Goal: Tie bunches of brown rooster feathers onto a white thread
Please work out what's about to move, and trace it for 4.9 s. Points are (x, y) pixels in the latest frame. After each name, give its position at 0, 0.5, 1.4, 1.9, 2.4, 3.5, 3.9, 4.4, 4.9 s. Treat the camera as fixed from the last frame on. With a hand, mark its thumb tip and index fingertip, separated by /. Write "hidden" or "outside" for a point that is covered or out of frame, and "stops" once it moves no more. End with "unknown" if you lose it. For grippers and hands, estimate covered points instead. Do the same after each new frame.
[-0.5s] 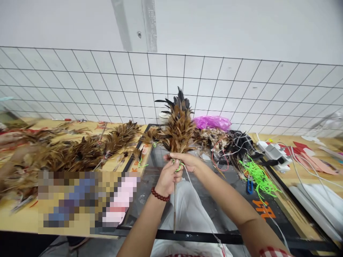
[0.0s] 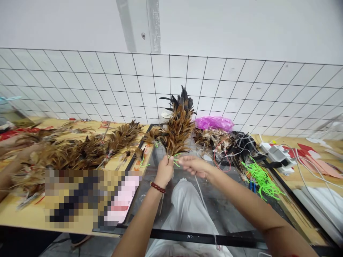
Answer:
brown and black feather duster: (188, 134) (195, 137) (182, 144) (123, 104) (150, 125) (172, 127) (194, 135) (189, 162) (166, 137)
white thread: (197, 184) (207, 182) (185, 186) (168, 189) (172, 174) (175, 154) (168, 156) (208, 147) (198, 166)

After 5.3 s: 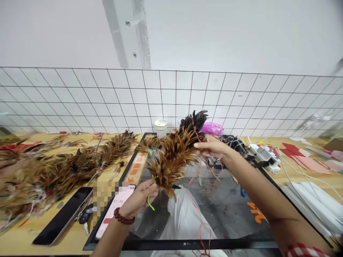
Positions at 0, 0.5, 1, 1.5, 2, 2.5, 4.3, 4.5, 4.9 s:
brown and black feather duster: (175, 151) (157, 135) (183, 124) (182, 130) (169, 135) (145, 137) (152, 136) (159, 138) (195, 146)
white thread: (199, 166) (202, 178) (204, 190) (198, 193) (196, 191) (187, 179) (180, 194) (192, 189) (193, 183)
left hand: (159, 184)/(155, 190) (157, 166)/(153, 175) (184, 158)/(180, 160) (180, 160)/(176, 164) (171, 160)/(167, 166) (151, 160)/(153, 162) (158, 160)/(158, 167) (165, 163)/(162, 168) (177, 174)/(175, 174)

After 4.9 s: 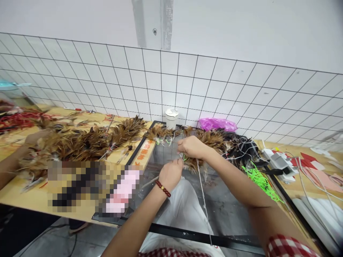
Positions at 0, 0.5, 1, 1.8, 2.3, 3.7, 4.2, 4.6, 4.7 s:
brown and black feather duster: (208, 141) (196, 164) (159, 106) (154, 124) (162, 130) (164, 130) (167, 130) (174, 131) (172, 130)
white thread: (200, 178) (221, 155) (193, 174) (179, 177) (185, 181) (189, 167) (189, 185) (192, 186) (192, 186)
small brown feather bunch: (168, 133) (168, 133) (172, 134) (178, 135) (190, 137) (170, 149) (176, 150) (175, 146) (175, 146)
left hand: (185, 166)/(182, 166) (166, 172)/(168, 169) (154, 150)/(148, 157) (161, 150)/(161, 154) (165, 151)/(169, 153) (164, 153)/(168, 154) (167, 151)/(171, 154) (172, 152)/(173, 158) (170, 152)/(172, 157)
right hand: (181, 152)/(182, 154) (202, 146)/(202, 147) unknown

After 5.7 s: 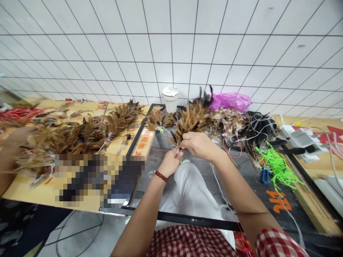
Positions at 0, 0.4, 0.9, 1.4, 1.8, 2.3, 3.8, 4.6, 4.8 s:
brown and black feather duster: (192, 120) (204, 116) (211, 130) (182, 131) (101, 43) (167, 96) (185, 112) (199, 150) (187, 124)
white thread: (215, 174) (218, 179) (209, 168) (224, 146) (190, 137) (182, 164) (213, 179) (229, 138) (222, 143)
small brown feather bunch: hidden hidden hidden hidden (177, 143) (183, 138) hidden hidden hidden
left hand: (185, 153)/(181, 156) (181, 155)/(179, 150) (172, 154)/(175, 147) (141, 149)/(141, 144) (127, 122)/(124, 132) (171, 134)/(173, 136) (177, 144)/(176, 147) (161, 165)/(163, 156) (144, 158)/(142, 158)
right hand: (185, 146)/(184, 149) (180, 143)/(182, 142) (169, 134)/(172, 133) (219, 110)/(218, 117) (209, 143)/(209, 143) (187, 138)/(186, 137) (186, 141)/(184, 142) (208, 123)/(208, 124) unknown

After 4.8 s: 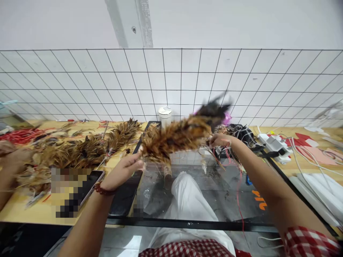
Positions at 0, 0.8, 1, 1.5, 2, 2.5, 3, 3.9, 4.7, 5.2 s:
brown and black feather duster: (179, 136) (161, 126) (148, 127) (128, 125) (154, 126) (161, 123) (174, 124) (179, 142) (163, 122) (180, 124)
white thread: (209, 151) (186, 171) (182, 163) (173, 182) (185, 184) (183, 181) (197, 176) (231, 157) (185, 170) (185, 184)
small brown feather bunch: (166, 133) (166, 133) (166, 133) (156, 135) (159, 143) (164, 144) hidden hidden hidden hidden
left hand: (145, 165)/(143, 165) (162, 152)/(164, 155) (154, 152)/(156, 153) (145, 153)/(148, 153) (159, 151)/(160, 155) (165, 151)/(166, 156) (170, 158)/(169, 160) (141, 166)/(140, 163) (165, 148)/(162, 154) (168, 155)/(169, 151)

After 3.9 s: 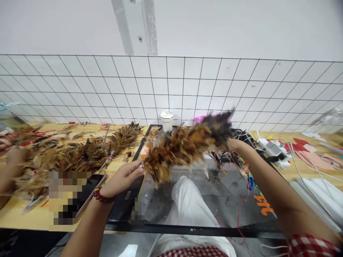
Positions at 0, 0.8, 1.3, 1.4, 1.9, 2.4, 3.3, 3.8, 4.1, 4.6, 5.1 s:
brown and black feather duster: (182, 146) (166, 126) (183, 128) (185, 125) (180, 126) (180, 129) (172, 130) (171, 127) (158, 128) (174, 126) (163, 129)
white thread: (233, 161) (187, 173) (188, 188) (186, 193) (187, 194) (191, 193) (189, 193) (191, 194) (184, 196) (190, 192) (181, 198)
left hand: (145, 170)/(144, 167) (167, 152)/(164, 158) (171, 159)/(171, 155) (171, 159)/(171, 155) (167, 158)/(168, 153) (175, 159)/(175, 158) (169, 159)/(173, 161) (170, 159)/(175, 161) (162, 158)/(165, 160) (174, 157)/(172, 163) (163, 157)/(163, 161)
right hand: (214, 146)/(216, 146) (175, 160)/(176, 164) (185, 145)/(185, 138) (180, 143)/(182, 134) (178, 140)/(182, 130) (187, 135)/(192, 128) (189, 131)/(191, 127) (184, 134)/(185, 131) (183, 145)/(180, 144) (167, 150)/(166, 155) (167, 160)/(167, 160)

